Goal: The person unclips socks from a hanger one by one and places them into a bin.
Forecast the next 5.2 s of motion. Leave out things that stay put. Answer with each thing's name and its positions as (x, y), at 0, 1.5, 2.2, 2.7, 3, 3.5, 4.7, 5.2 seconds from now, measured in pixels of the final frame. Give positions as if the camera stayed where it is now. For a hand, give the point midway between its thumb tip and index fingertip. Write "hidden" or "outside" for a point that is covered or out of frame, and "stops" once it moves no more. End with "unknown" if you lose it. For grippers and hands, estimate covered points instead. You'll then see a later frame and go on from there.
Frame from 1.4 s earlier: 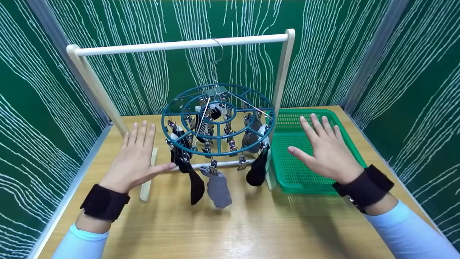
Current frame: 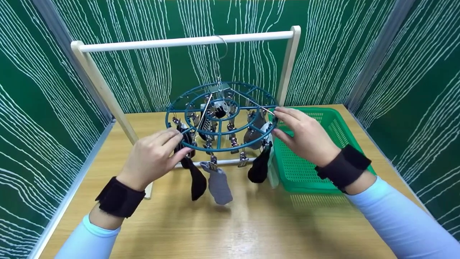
black sock: (259, 168) (244, 172) (239, 175) (231, 176) stops
white sock: (267, 134) (265, 165) (263, 167) (255, 172) (259, 166) stops
left hand: (196, 142) (210, 138) (211, 141) (206, 138) (212, 139) (233, 154) (247, 156) (247, 157)
right hand: (282, 121) (267, 129) (267, 127) (268, 130) (267, 129) (266, 129) (270, 134) (266, 166)

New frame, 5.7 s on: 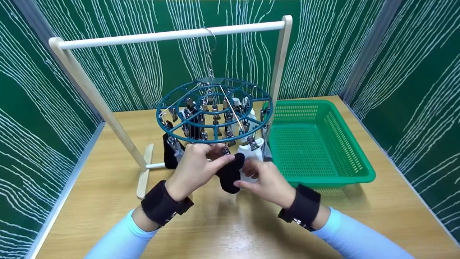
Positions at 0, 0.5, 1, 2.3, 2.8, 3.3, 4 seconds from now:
black sock: (231, 174) (232, 171) (232, 176) (254, 187) (277, 161) (300, 129) (295, 137)
right hand: (248, 175) (239, 175) (240, 179) (264, 174) (287, 149) (310, 118) (309, 125)

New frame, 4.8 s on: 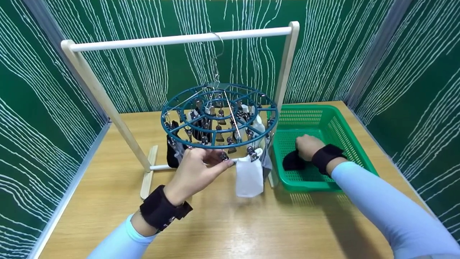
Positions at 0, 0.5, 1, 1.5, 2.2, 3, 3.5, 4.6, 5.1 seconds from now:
white sock: (249, 177) (249, 177) (249, 177) (249, 177) (249, 177) (249, 177) (249, 177) (231, 181) (226, 179)
left hand: (239, 160) (239, 160) (239, 160) (237, 160) (239, 160) (232, 159) (223, 146) (204, 140) (197, 136)
right hand: (310, 150) (308, 152) (299, 142) (299, 124) (279, 131) (274, 129) (275, 128) (271, 126) (270, 127)

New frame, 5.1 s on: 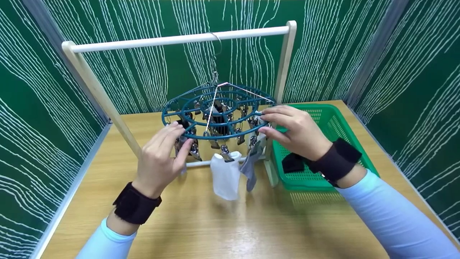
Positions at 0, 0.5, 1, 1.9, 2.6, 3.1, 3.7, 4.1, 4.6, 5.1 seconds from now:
white sock: (226, 177) (226, 179) (226, 179) (226, 179) (226, 179) (226, 179) (226, 178) (226, 177) (228, 177) (232, 185)
left hand: (197, 135) (209, 144) (233, 151) (237, 154) (238, 156) (237, 155) (238, 154) (237, 154) stops
right hand: (269, 124) (269, 125) (269, 125) (269, 130) (259, 167) (246, 177) (238, 181) (239, 180) (242, 180) (252, 184)

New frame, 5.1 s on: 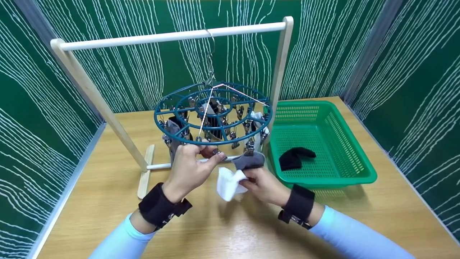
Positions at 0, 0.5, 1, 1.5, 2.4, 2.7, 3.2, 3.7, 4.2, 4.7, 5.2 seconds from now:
white sock: (229, 183) (253, 199) (279, 176) (307, 143) (304, 142) (299, 150) (297, 161) stops
right hand: (250, 182) (259, 182) (287, 159) (317, 128) (317, 128) (308, 137) (302, 147) (301, 142) (299, 123) (286, 121) (272, 124)

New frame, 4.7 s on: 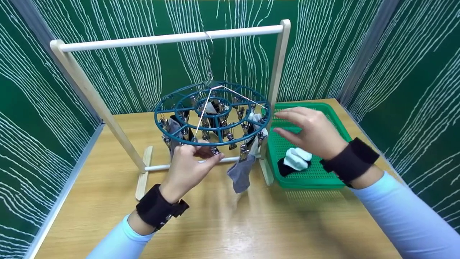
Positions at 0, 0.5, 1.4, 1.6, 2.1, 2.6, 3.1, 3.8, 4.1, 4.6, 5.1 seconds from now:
left hand: (231, 153) (229, 155) (220, 144) (222, 140) (211, 139) (202, 136) (221, 152) (233, 153) stops
right hand: (284, 123) (270, 125) (271, 122) (269, 123) (267, 124) (264, 125) (261, 127) (261, 129) (261, 130) (267, 132) (262, 158)

